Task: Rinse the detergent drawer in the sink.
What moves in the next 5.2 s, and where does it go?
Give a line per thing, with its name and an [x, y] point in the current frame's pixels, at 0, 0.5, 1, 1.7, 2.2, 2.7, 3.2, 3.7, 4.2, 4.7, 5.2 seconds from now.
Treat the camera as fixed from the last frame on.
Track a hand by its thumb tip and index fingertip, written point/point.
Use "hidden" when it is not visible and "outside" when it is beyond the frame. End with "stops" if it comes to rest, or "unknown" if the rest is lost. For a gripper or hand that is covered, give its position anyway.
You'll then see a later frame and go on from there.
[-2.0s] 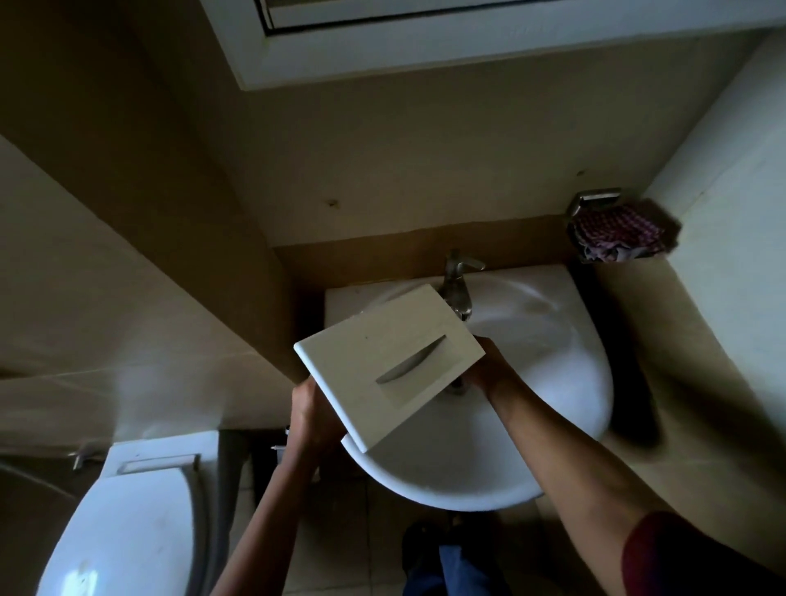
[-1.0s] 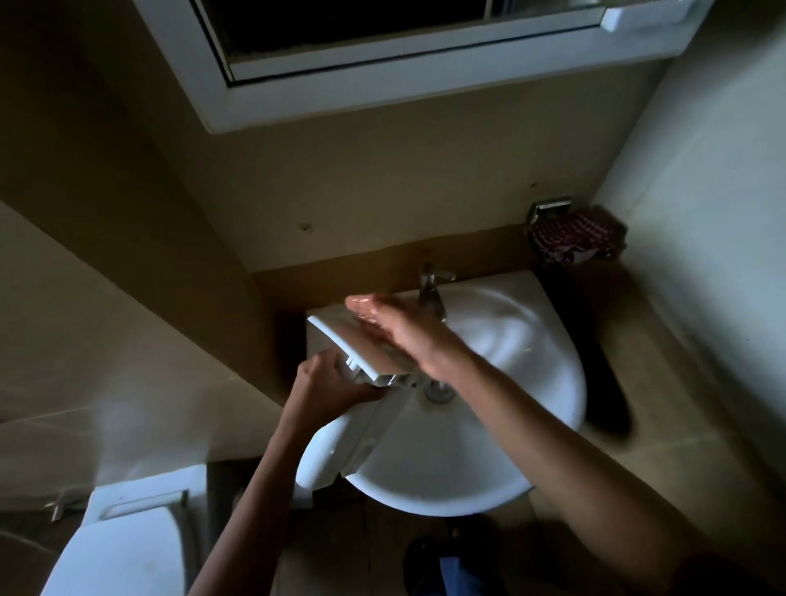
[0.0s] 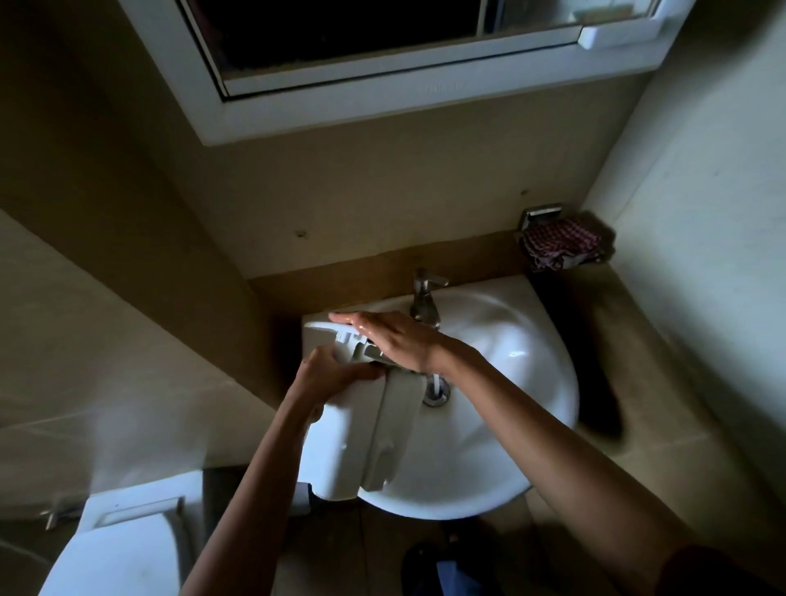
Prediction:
white detergent drawer: [359, 412] [363, 425] [366, 428] [364, 422] [367, 414] [373, 413] [390, 404] [398, 380] [369, 357] [366, 407] [383, 373]
left hand: [386, 367]/[348, 368] [350, 386]/[347, 391] [343, 391]/[351, 399] [344, 387]/[349, 395] [347, 374]/[352, 383] [355, 372]/[356, 375] [365, 378]/[349, 355] [370, 362]/[372, 341] [292, 335]/[300, 335] [389, 323]/[368, 371] [398, 360]/[333, 324]
right hand: [354, 315]/[331, 317] [446, 347]/[440, 366] [435, 346]/[431, 347] [455, 307]/[456, 295] [440, 303]/[439, 301] [489, 407]/[481, 405] [428, 290]/[438, 311] [426, 316]/[440, 330] [379, 298]/[414, 295] [362, 362]/[370, 385] [451, 323]/[452, 318]

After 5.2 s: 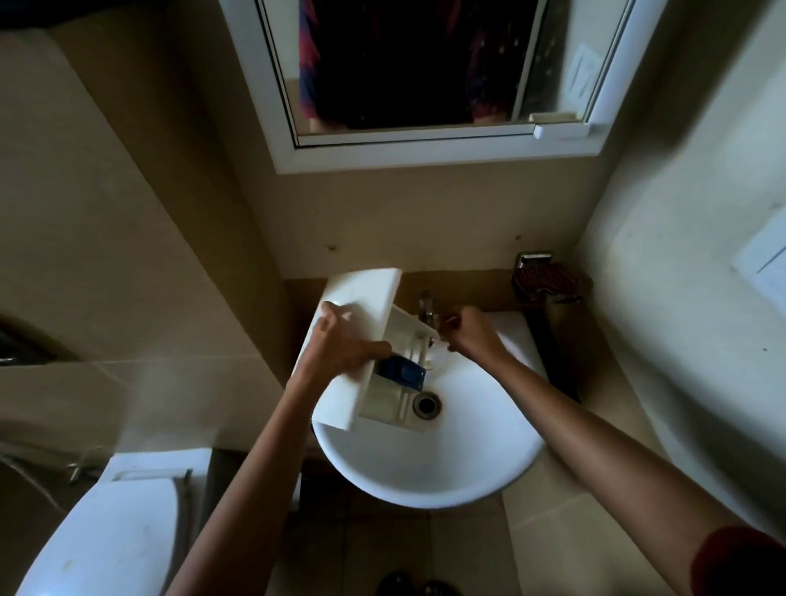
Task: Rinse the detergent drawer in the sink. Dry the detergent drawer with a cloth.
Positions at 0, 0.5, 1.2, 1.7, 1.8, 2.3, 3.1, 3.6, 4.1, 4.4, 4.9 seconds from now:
white detergent drawer: [375, 356] [375, 350] [372, 355] [377, 369] [378, 367] [383, 368] [384, 364] [376, 378] [351, 407] [330, 415] [171, 554]
red checked cloth: [547, 281] [547, 281] [547, 281] [547, 281] [547, 281] [541, 281] [527, 271] [498, 269] [462, 330] [439, 329] [287, 395]
left hand: [387, 346]/[343, 313] [401, 376]/[383, 305] [388, 379]/[378, 310] [380, 346]/[347, 315] [379, 342]/[347, 315] [366, 345]/[343, 329] [361, 346]/[340, 346] [350, 363]/[336, 364] [320, 393]/[301, 393] [291, 410]/[287, 416] [109, 574]/[113, 585]
right hand: [437, 330]/[440, 328] [418, 328]/[409, 315] [410, 341]/[407, 323] [490, 387]/[478, 384] [498, 344]/[486, 337] [525, 307]/[540, 284] [523, 239]/[533, 261] [516, 245]/[501, 254] [447, 295]/[456, 302] [441, 301]/[432, 307] [292, 368]/[269, 381]

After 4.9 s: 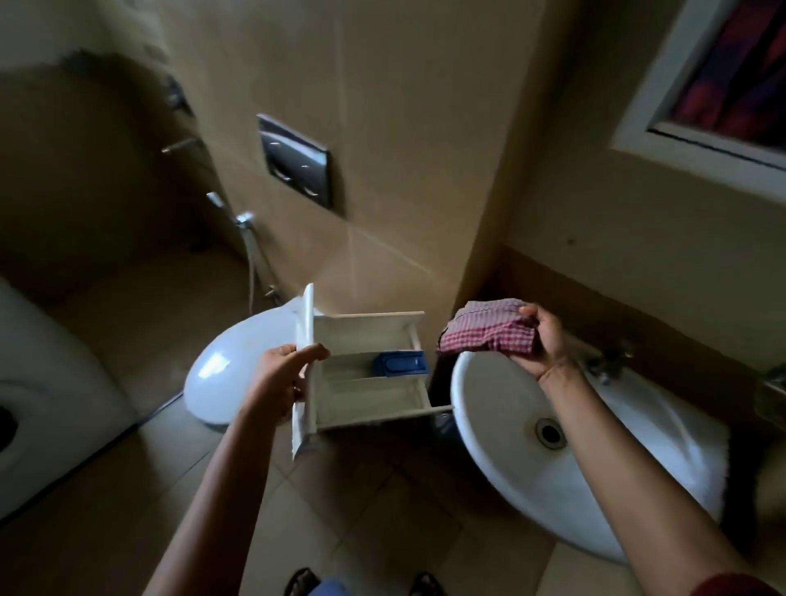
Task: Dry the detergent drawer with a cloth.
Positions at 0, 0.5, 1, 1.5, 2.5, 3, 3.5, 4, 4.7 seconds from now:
white detergent drawer: [360, 370] [61, 395] outside outside outside outside outside outside outside
red checked cloth: [491, 327] [211, 308] outside outside outside outside outside outside outside
left hand: [330, 352]/[324, 360] [14, 379]/[27, 399] outside outside outside outside outside outside outside
right hand: [510, 310]/[478, 309] [221, 285]/[222, 293] outside outside outside outside outside outside outside

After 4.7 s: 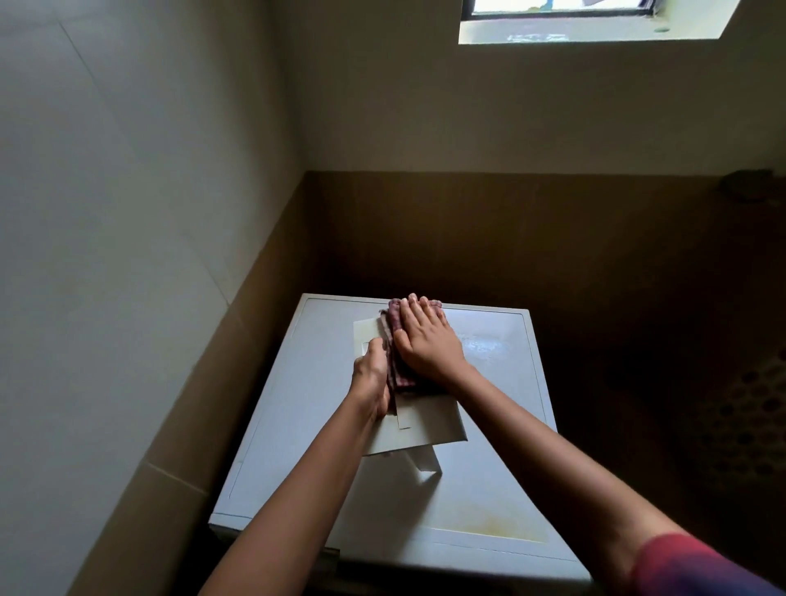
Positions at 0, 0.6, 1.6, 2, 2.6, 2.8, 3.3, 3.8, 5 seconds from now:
white detergent drawer: [405, 393] [398, 388] [404, 391] [402, 392] [411, 385] [413, 386] [417, 379] [411, 358] [417, 355]
red checked cloth: [411, 344] [428, 416] [418, 356] [381, 355] [391, 415] [393, 420] [416, 434] [448, 395] [456, 387]
left hand: [384, 342]/[406, 346] [375, 331]/[407, 351] [366, 345]/[375, 347] [348, 337]/[378, 334] [373, 349]/[391, 363] [373, 347]/[389, 360] [372, 350]/[380, 359] [361, 374]/[375, 372] [354, 349]/[357, 356]
right hand: [399, 326]/[406, 297] [404, 400]/[406, 358] [399, 337]/[417, 303] [360, 343]/[370, 308] [347, 440]/[375, 366] [355, 460]/[377, 394] [403, 453]/[400, 424] [426, 412]/[442, 372] [416, 386]/[399, 372]

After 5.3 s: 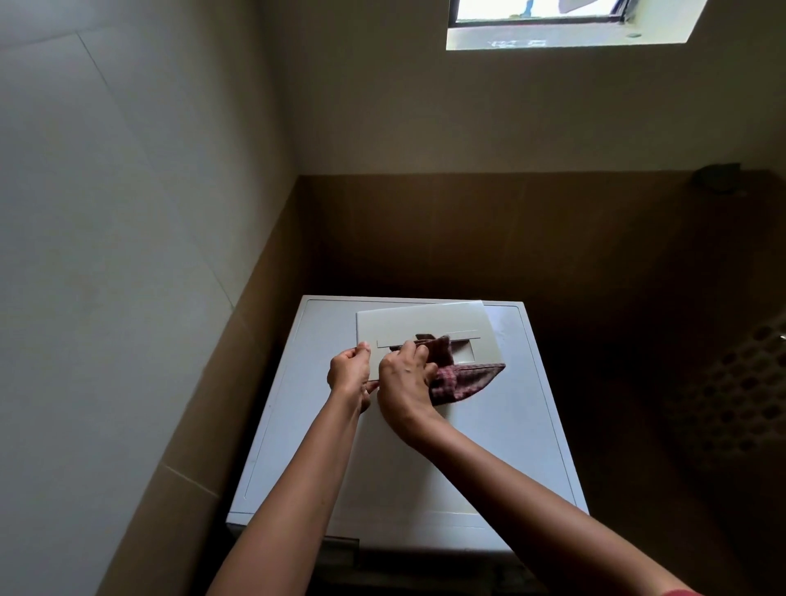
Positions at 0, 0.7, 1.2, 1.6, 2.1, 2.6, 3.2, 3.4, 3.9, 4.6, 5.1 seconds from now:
red checked cloth: [452, 372] [465, 375] [450, 373] [466, 364] [451, 366] [472, 368] [485, 312] [451, 319] [426, 328] [469, 352] [435, 290]
right hand: [396, 371]/[392, 360] [484, 301]/[475, 295] [410, 376]/[409, 364] [448, 363]/[441, 347] [407, 366]/[405, 361] [459, 358]/[444, 353] [510, 275]/[509, 257] [438, 321]/[464, 292] [382, 338]/[395, 301] [469, 380]/[461, 347] [446, 284]/[442, 276]

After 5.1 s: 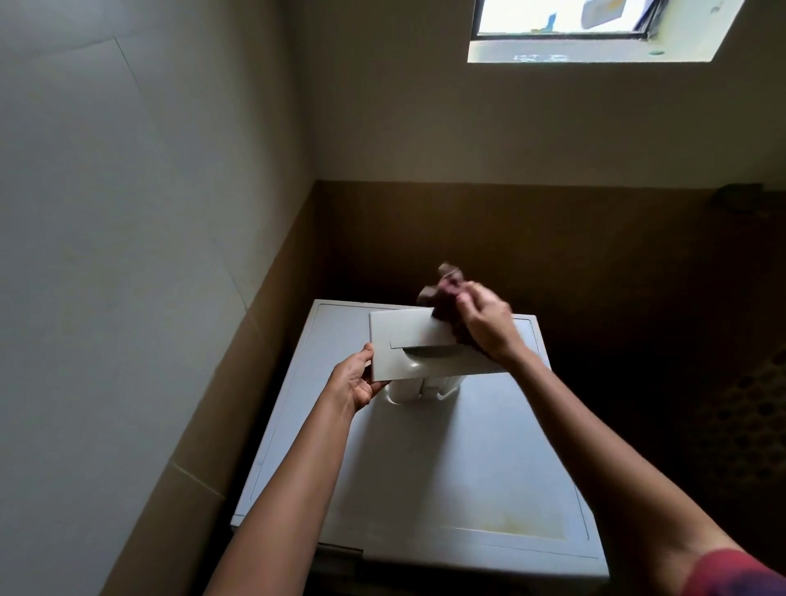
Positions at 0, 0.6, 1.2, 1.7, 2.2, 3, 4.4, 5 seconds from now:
white detergent drawer: [432, 351] [431, 342] [430, 345] [436, 346] [439, 350] [442, 355] [438, 378] [416, 405]
red checked cloth: [450, 301] [402, 343] [464, 355] [467, 365] [461, 373] [507, 382] [470, 396] [444, 455]
left hand: [376, 347]/[382, 353] [357, 348]/[379, 342] [378, 345]/[383, 349] [382, 344]/[385, 349] [385, 346]/[384, 349] [385, 346]/[388, 349] [427, 351]/[416, 378] [396, 402]/[386, 405]
right hand: [461, 296]/[457, 288] [363, 375]/[362, 338] [457, 369]/[437, 361] [431, 370]/[424, 358] [439, 373]/[426, 363] [507, 400]/[504, 363] [466, 383]/[472, 385] [440, 429]/[440, 416]

